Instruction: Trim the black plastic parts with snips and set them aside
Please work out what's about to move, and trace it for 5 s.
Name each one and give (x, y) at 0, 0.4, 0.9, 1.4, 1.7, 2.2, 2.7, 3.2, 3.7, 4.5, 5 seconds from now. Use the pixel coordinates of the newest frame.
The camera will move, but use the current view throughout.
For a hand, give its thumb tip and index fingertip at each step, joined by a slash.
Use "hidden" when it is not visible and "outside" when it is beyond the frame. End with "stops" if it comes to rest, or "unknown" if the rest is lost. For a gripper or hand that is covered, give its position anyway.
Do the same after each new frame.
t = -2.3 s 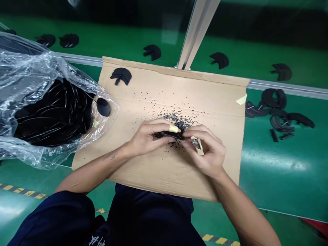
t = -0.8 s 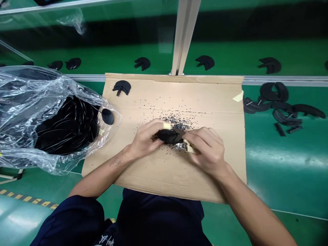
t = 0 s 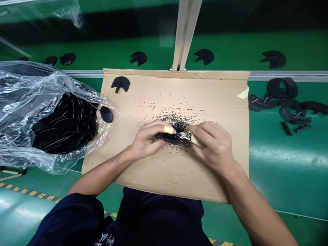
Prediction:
snips with yellowish handles: (190, 138) (189, 140) (187, 135) (188, 135) (186, 136) (184, 146) (196, 138) (199, 136) (196, 136) (189, 150) (187, 149)
black rounded plastic assembly: (173, 139) (174, 141) (130, 41) (108, 47) (92, 55) stops
black notched plastic part: (121, 83) (121, 83) (121, 83) (121, 83) (121, 83) (163, 120) (175, 138) (177, 137) (174, 133) (169, 144) (165, 148)
black oval plastic cover: hidden hidden hidden hidden hidden hidden hidden (173, 137) (170, 133) (168, 145) (164, 149)
left hand: (170, 137)/(175, 133) (172, 140)/(176, 135) (141, 55)/(144, 66) (112, 58)/(111, 52) (119, 74)/(114, 67) (151, 122)/(157, 118) (102, 110)/(108, 110) (169, 132)/(166, 127) (169, 128)/(167, 121) (172, 147)/(176, 134) (171, 149)/(172, 142)
right hand: (190, 132)/(185, 129) (192, 131)/(186, 132) (190, 131)/(184, 126) (192, 130)/(184, 127) (189, 131)/(182, 127) (176, 140)/(170, 131) (178, 136)/(185, 136) (180, 134)/(182, 128) (177, 134)/(182, 130) (178, 144)/(174, 143) (175, 147)/(173, 146)

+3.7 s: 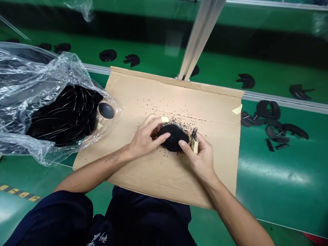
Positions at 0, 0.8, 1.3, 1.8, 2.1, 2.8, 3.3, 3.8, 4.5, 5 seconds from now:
snips with yellowish handles: (195, 142) (187, 155) (185, 154) (186, 154) (188, 152) (184, 163) (180, 167) (189, 153) (183, 146) (178, 155)
black notched plastic part: (174, 137) (170, 147) (165, 150) (167, 150) (166, 144) (163, 154) (160, 157) (165, 141) (166, 143) (169, 143)
black oval plastic cover: (171, 137) (168, 147) (164, 151) (166, 150) (165, 146) (162, 155) (159, 159) (164, 141) (165, 144) (168, 143)
left hand: (170, 132)/(169, 125) (172, 150)/(178, 139) (172, 152)/(173, 145) (173, 153)/(173, 145) (173, 151)/(177, 139) (171, 154)/(171, 153) (169, 156)/(168, 155) (169, 144)/(173, 136) (170, 148)/(174, 141) (165, 140)/(171, 138)
right hand: (178, 139)/(182, 136) (177, 148)/(174, 147) (174, 150)/(173, 149) (174, 150)/(173, 150) (174, 149)/(174, 146) (175, 154)/(172, 155) (174, 157)/(171, 156) (180, 145)/(177, 142) (186, 140)/(179, 139) (179, 146)/(173, 145)

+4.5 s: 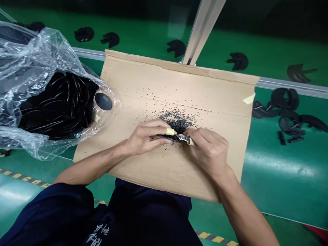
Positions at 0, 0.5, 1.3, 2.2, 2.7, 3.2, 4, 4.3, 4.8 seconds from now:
snips with yellowish handles: (187, 139) (181, 150) (189, 141) (193, 136) (189, 138) (192, 135) (196, 145) (205, 136) (204, 136)
black notched plastic part: (168, 137) (172, 136) (174, 141) hidden (142, 23) (129, 33) stops
black notched plastic part: (111, 39) (111, 39) (111, 39) (111, 39) (111, 39) outside (182, 146) (193, 144) (185, 134)
black oval plastic cover: (167, 138) (170, 137) (174, 143) hidden (142, 23) (129, 33) stops
black oval plastic cover: (103, 101) (103, 101) (103, 101) (103, 101) (103, 101) (103, 101) (108, 100) (111, 95) (181, 133)
left hand: (173, 142)/(177, 134) (167, 133)/(174, 131) (170, 140)/(174, 133) (148, 69)/(154, 73) (139, 37)/(138, 34) (112, 13)/(107, 6) (106, 99)/(111, 100) (107, 98)/(107, 98) (180, 131)/(181, 114)
right hand: (191, 133)/(183, 132) (183, 140)/(176, 139) (187, 134)/(183, 129) (196, 131)/(187, 125) (195, 133)/(184, 126) (197, 131)/(188, 124) (181, 140)/(182, 138) (188, 132)/(191, 134) (186, 134)/(186, 129)

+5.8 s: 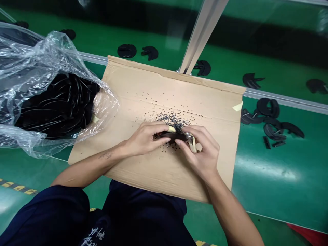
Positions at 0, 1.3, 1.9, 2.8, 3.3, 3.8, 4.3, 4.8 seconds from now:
snips with yellowish handles: (193, 143) (191, 145) (187, 142) (185, 143) (194, 142) (185, 155) (189, 145) (188, 145)
black notched plastic part: (172, 136) (169, 140) (165, 140) (167, 143) (168, 143) (170, 138) (173, 143) (173, 145)
black oval plastic cover: (170, 137) (167, 141) (164, 140) (166, 144) (167, 143) (168, 139) (173, 145) (173, 147)
left hand: (170, 136)/(174, 132) (175, 146)/(180, 133) (173, 143)/(177, 134) (171, 145)/(176, 141) (171, 144)/(178, 138) (166, 133)/(172, 133) (166, 139)/(172, 136) (169, 141)/(173, 137)
right hand: (177, 138)/(180, 131) (174, 141)/(176, 140) (185, 138)/(179, 130) (187, 136)/(179, 133) (181, 138)/(179, 135) (179, 145)/(175, 143) (185, 139)/(181, 132) (186, 136)/(183, 133)

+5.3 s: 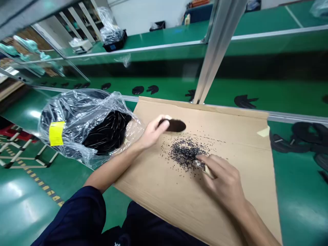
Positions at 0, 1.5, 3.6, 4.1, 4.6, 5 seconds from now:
snips with yellowish handles: (204, 167) (202, 160) hidden (215, 164) stops
black notched plastic part: (173, 125) (158, 90) stops
black notched plastic part: (153, 89) (166, 86) hidden (192, 159) stops
black oval plastic cover: (173, 125) (158, 90) stops
black oval plastic cover: hidden hidden (202, 147) (184, 156) stops
left hand: (170, 120)/(173, 122) (167, 85)/(163, 84) (197, 163)/(195, 155) (185, 153)/(186, 142) (183, 156)/(179, 144) (183, 157)/(182, 144)
right hand: (204, 164)/(195, 158) (203, 159)/(196, 150) unknown

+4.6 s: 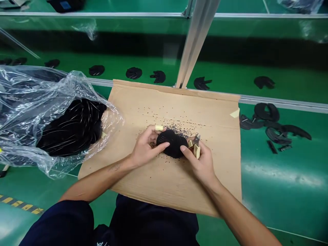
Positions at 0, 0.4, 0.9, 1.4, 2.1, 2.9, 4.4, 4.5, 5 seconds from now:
snips with yellowish handles: (196, 147) (197, 146) (198, 145) (199, 144) (193, 148) (188, 156) (182, 153) (182, 154) (186, 155)
black notched plastic part: (176, 145) (176, 143) (178, 143) (180, 140) (173, 142) (168, 151) (166, 152) (166, 153) (164, 148)
black oval plastic cover: (168, 142) (169, 142) (164, 139) (167, 139) (169, 142) (166, 152) (165, 153) (165, 153) (163, 149)
left hand: (169, 142)/(163, 131) (168, 143)/(167, 130) (162, 135)/(157, 126) (164, 135)/(158, 133) (166, 136)/(167, 136) (172, 155)/(172, 145) (170, 156)/(173, 151) (170, 156)/(173, 151) (169, 151)/(170, 143)
right hand: (180, 144)/(186, 145) (180, 142)/(188, 146) (181, 141)/(189, 146) (181, 141)/(192, 147) (175, 147)/(182, 147) (175, 151)/(174, 151) (181, 147)/(176, 145) (182, 147)/(177, 146) (174, 152)/(174, 148)

